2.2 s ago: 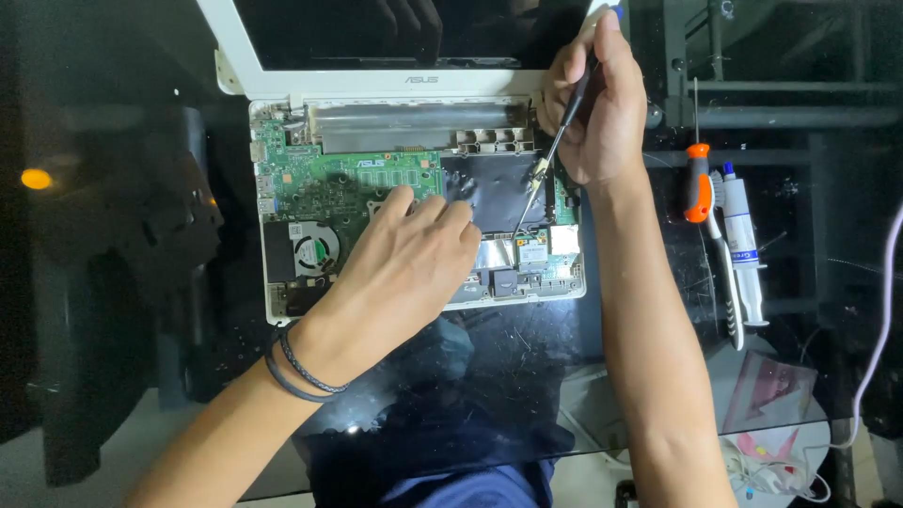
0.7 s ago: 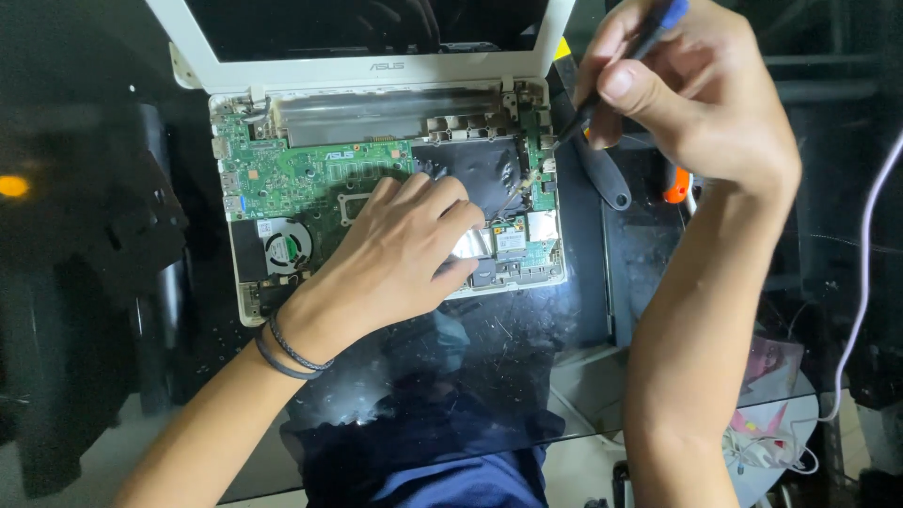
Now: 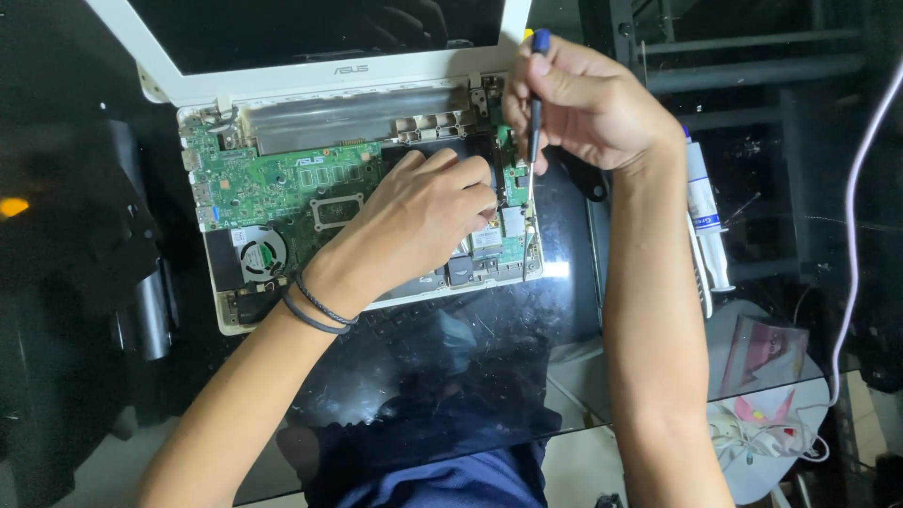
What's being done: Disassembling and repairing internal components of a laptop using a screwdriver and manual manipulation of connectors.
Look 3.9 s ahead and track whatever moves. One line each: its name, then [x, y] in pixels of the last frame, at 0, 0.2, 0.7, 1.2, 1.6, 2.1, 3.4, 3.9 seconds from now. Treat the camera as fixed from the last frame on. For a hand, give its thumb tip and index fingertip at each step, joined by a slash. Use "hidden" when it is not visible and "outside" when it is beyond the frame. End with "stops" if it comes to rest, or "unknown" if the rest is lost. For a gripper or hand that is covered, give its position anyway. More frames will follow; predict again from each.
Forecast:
black screwdriver with blue cap: [532, 150] [538, 159] [533, 162] [565, 134] [568, 123] [567, 125] [559, 155] [557, 153]
left hand: [483, 218]/[473, 217] [485, 213]/[471, 220] [461, 200]/[474, 225] [453, 192]/[479, 192] [493, 213]/[512, 197] [482, 209]/[475, 218] [564, 183]/[569, 173] [566, 173]/[529, 174]
right hand: [530, 70]/[529, 99] [527, 78]/[522, 108] [519, 88]/[519, 116] [581, 88]/[576, 77] [593, 88]/[586, 76] [589, 94]/[582, 88] [594, 143]/[570, 155] [574, 141]/[557, 128]

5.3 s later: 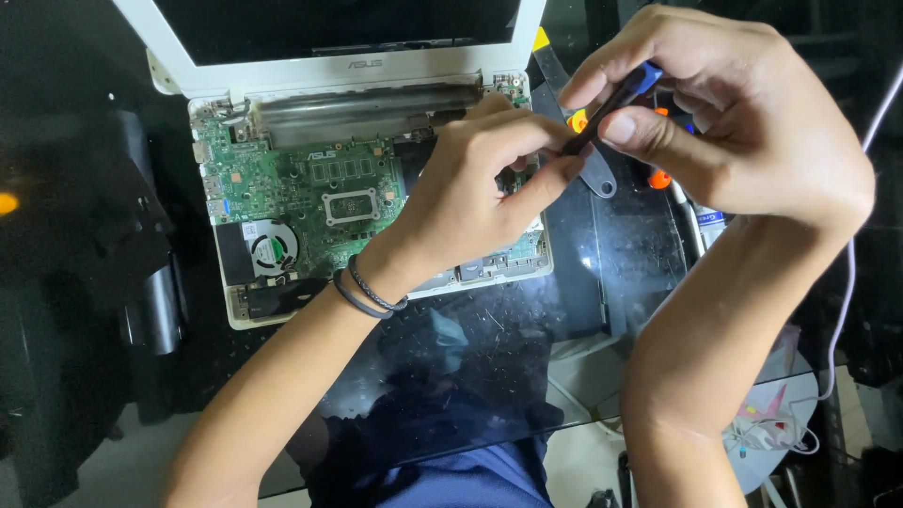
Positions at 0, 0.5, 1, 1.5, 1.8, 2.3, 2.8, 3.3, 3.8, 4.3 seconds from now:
left hand: [584, 165]/[584, 149] [571, 156]/[575, 155] [562, 174]/[583, 155] [573, 166]/[527, 174] [578, 177]/[563, 174] [563, 175]/[575, 152] [516, 193]/[510, 182] [495, 220]/[487, 204] [494, 219]/[486, 207] [490, 215]/[489, 213]
right hand: [597, 123]/[576, 103] [617, 108]/[592, 91] [601, 132]/[576, 84] [591, 111]/[586, 95] [637, 127]/[597, 112] [634, 101]/[586, 67] [613, 105]/[574, 75] [606, 112]/[592, 87] [594, 139]/[600, 97] [590, 136]/[591, 66]

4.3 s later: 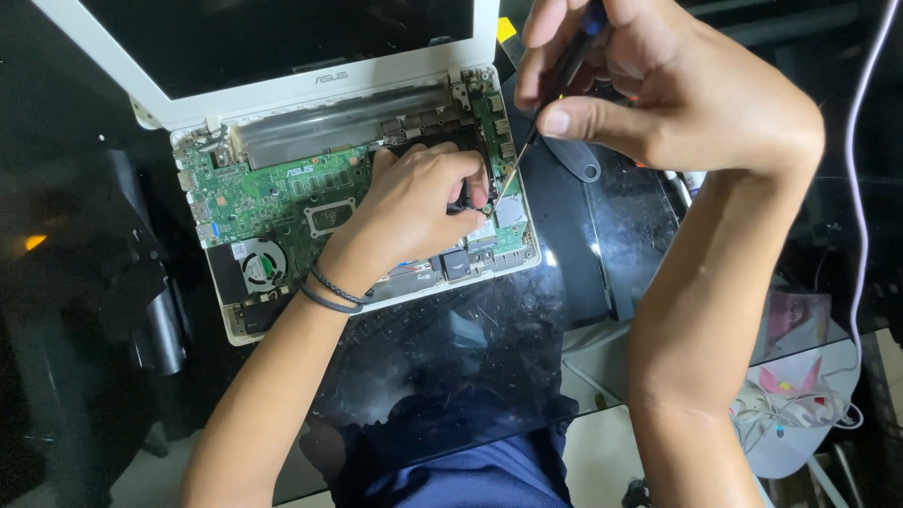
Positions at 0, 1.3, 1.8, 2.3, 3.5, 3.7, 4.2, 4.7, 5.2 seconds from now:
black screwdriver with blue cap: [543, 113] [547, 116] [545, 116] [543, 120] [545, 122] [550, 115] [556, 115] [572, 114] [584, 115]
left hand: [474, 211]/[472, 209] [479, 214]/[480, 216] [479, 212]/[479, 217] [478, 210]/[475, 220] [477, 211]/[480, 218] [475, 209]/[484, 215] [478, 212]/[483, 217] [484, 220]/[487, 215] [460, 200]/[476, 222]
right hand: [542, 123]/[533, 52] [558, 88]/[563, 60] [557, 89]/[559, 62] [560, 95]/[558, 74] [556, 102]/[555, 64] [545, 90]/[569, 52] [569, 94]/[580, 62] [584, 90]/[596, 55] [598, 92]/[606, 56]

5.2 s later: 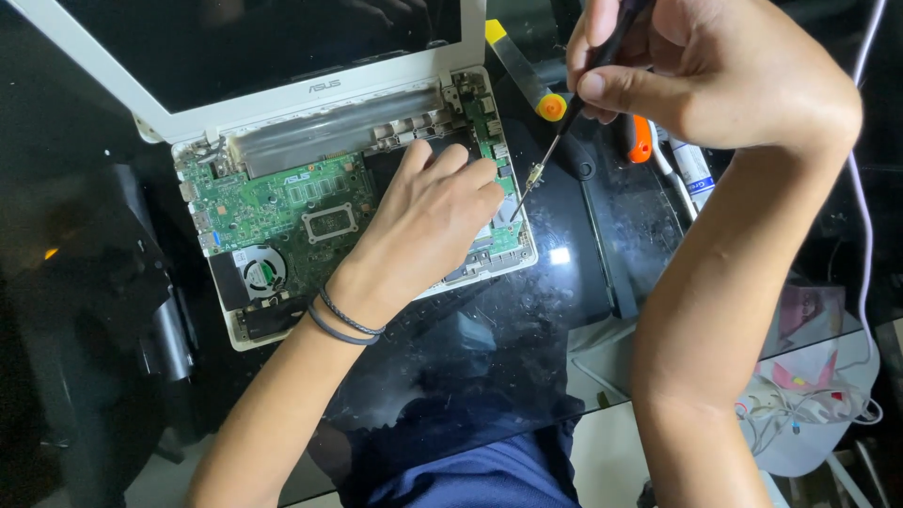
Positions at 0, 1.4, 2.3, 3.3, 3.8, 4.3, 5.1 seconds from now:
black screwdriver with blue cap: [571, 113] [537, 91] [601, 93] [590, 99] [607, 110] [579, 157] [588, 194]
small Wi-Fi card with white label: [477, 232] [477, 232] [474, 229] [481, 226] [476, 203] [426, 168] [155, 226]
left hand: [455, 201]/[471, 222] [480, 176]/[474, 178] [434, 215]/[480, 208] [477, 225]/[465, 220] [470, 200]/[465, 202] [412, 158]/[423, 140] [134, 218]/[156, 213]
right hand: [584, 90]/[590, 53] [563, 70]/[579, 19] [607, 5]/[628, 24] [573, 40]/[585, 44] [573, 41]/[553, 2] [523, 104]/[503, 84] [530, 143]/[508, 131]

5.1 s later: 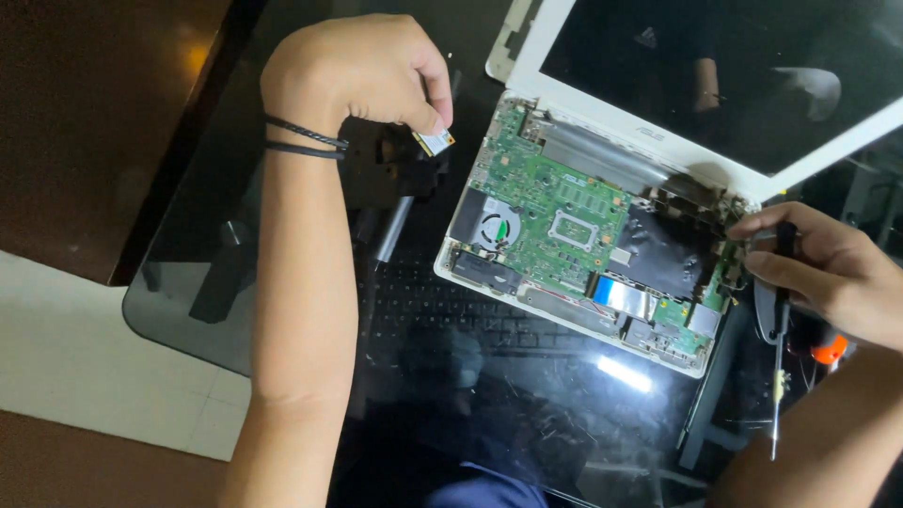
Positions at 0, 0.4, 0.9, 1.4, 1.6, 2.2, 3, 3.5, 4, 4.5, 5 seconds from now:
black screwdriver with blue cap: [780, 332] [781, 324] [772, 305] [771, 250] [775, 202] [786, 160] [754, 142] stops
small Wi-Fi card with white label: [435, 140] [423, 149] [399, 153] stops
left hand: [429, 124]/[438, 129] [420, 137]/[429, 144] [375, 137]/[395, 149] [445, 122]/[427, 123] [466, 123]/[465, 112] [511, 118]/[504, 110] [680, 109]/[672, 102] [752, 167]/[759, 148] [772, 163]/[721, 142] [754, 156]/[731, 139] [752, 161]/[755, 140]
right hand: [751, 260]/[731, 238] [753, 252]/[734, 232] [746, 235]/[726, 214] [776, 194]/[775, 153] [859, 150]/[860, 132] [853, 139]/[888, 109] [771, 126]/[850, 79] [797, 96]/[809, 85] [792, 112]/[822, 110] [784, 85]/[828, 67] [805, 99]/[833, 103]

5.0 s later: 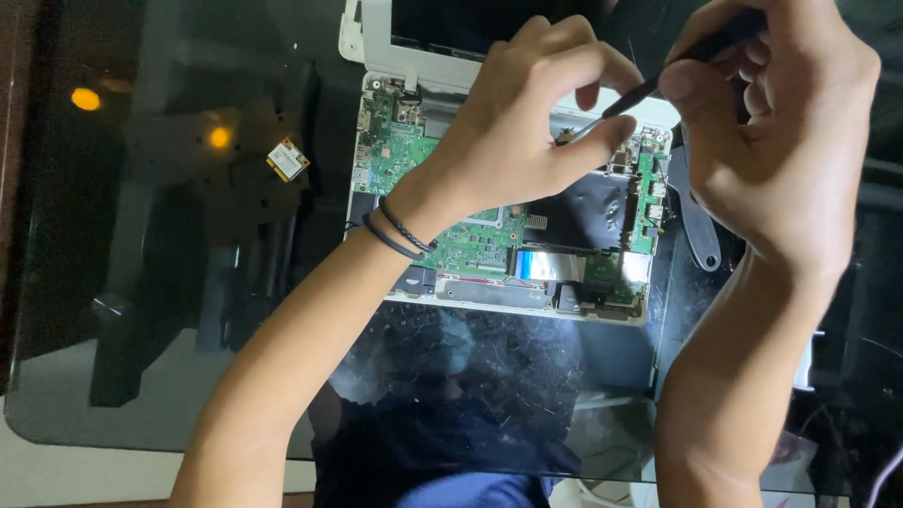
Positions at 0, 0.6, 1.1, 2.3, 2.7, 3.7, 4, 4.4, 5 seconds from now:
black screwdriver with blue cap: [635, 96] [625, 69] [615, 69] [634, 66] [640, 70] [667, 75] [670, 78] [664, 85] [594, 159]
left hand: [635, 122]/[632, 100] [615, 93]/[624, 75] [619, 99]/[611, 88] [612, 96]/[620, 83] [600, 91]/[599, 89] [581, 154]/[553, 158] [582, 156]/[551, 158] [550, 144]/[547, 151] [559, 188]/[573, 184]
right hand: [672, 48]/[699, 49] [670, 24]/[677, 6] [651, 17]/[658, 15] [668, 27]/[663, 16] [672, 12]/outside [745, 4]/outside [746, 5]/outside [737, 14]/outside [622, 123]/[593, 46]

